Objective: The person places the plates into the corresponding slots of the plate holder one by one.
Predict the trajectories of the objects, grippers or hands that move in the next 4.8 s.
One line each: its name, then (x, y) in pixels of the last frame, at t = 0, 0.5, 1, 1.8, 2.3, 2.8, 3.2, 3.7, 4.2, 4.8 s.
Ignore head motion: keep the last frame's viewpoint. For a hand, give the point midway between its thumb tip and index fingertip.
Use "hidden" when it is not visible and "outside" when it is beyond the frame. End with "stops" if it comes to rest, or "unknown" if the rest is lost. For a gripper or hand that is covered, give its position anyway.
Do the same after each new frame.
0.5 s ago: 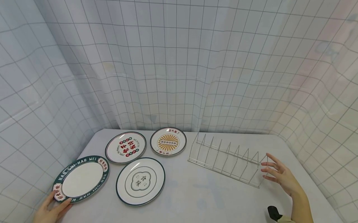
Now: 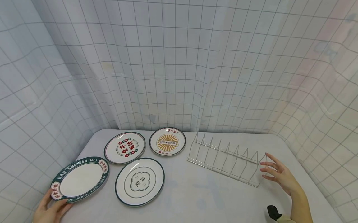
plate with wide green lettered rim: (80, 180) (82, 180) (81, 175) (163, 143) (201, 140) (227, 140) (242, 145) (248, 148) (250, 153) (252, 158)
left hand: (56, 193) (54, 189) (52, 184) (140, 142) (183, 134) (211, 133) (229, 137) (240, 140) (250, 147) (251, 155)

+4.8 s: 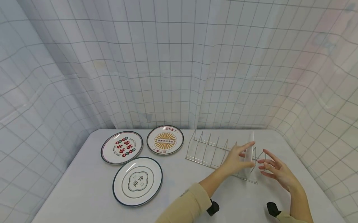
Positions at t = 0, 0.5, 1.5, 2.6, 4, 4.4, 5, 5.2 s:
white plate with flower outline: (138, 181) (138, 181) (138, 181) (138, 181) (140, 179) (141, 176) (150, 160) (159, 149)
left hand: (249, 153) (244, 151) (156, 157) (111, 182) (114, 178) (115, 173) (126, 159) (136, 149)

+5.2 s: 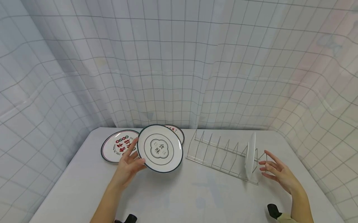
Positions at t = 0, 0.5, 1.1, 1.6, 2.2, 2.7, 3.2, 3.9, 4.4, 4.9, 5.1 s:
white plate with flower outline: (160, 149) (193, 136) (224, 137) (236, 142) (241, 147) (240, 153) stops
left hand: (136, 149) (172, 135) (209, 133) (225, 136) (237, 143) (238, 150) (236, 151) (182, 142) (126, 142) (99, 151) (99, 153)

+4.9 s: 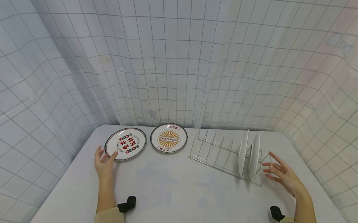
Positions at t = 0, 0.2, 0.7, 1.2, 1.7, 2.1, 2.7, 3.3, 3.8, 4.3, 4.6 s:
plate with red characters: (126, 144) (126, 144) (126, 144) (127, 146) (126, 145) (124, 143) (149, 128) (197, 127) (221, 135) (221, 132) (226, 134)
left hand: (103, 148) (103, 150) (106, 154) (105, 154) (104, 152) (105, 147) (130, 134) (179, 129) (206, 134) (209, 131) (213, 133)

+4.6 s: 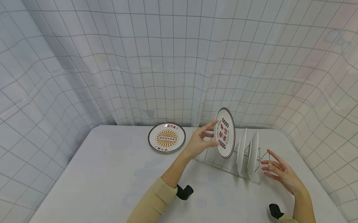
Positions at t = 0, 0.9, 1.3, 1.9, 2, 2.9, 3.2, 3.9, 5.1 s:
plate with red characters: (225, 133) (233, 146) (232, 148) stops
plate with orange sunburst: (167, 138) (167, 138) (167, 138) (167, 138) (167, 138) (166, 138) (167, 138) (166, 139) (181, 120)
left hand: (212, 132) (229, 145) (229, 150) (212, 143) (199, 138) (147, 142) (149, 144) (145, 143) (163, 125)

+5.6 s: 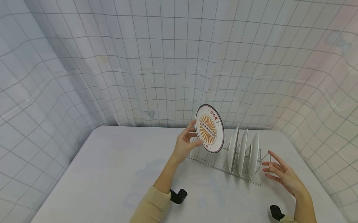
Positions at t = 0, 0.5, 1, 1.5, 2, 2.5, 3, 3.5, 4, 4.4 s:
plate with wide green lettered rim: (254, 156) (254, 156) (254, 156) (254, 156) (254, 156) (254, 156) (247, 160) (242, 161) stops
white plate with flower outline: (242, 153) (242, 153) (242, 153) (242, 153) (242, 153) (242, 153) (236, 154) (232, 153) stops
plate with red characters: (233, 149) (233, 149) (233, 149) (233, 149) (233, 149) (233, 149) (228, 148) (224, 147) stops
plate with orange sunburst: (210, 128) (220, 136) (224, 143) (224, 146) (224, 146) (224, 146) (219, 142) (217, 140) stops
wire plate rack: (228, 157) (228, 157) (228, 157) (228, 157) (228, 157) (228, 159) (224, 161) (220, 161) stops
left hand: (193, 131) (206, 135) (217, 144) (217, 149) (217, 151) (211, 154) (201, 145) (209, 152) (238, 179) (240, 179)

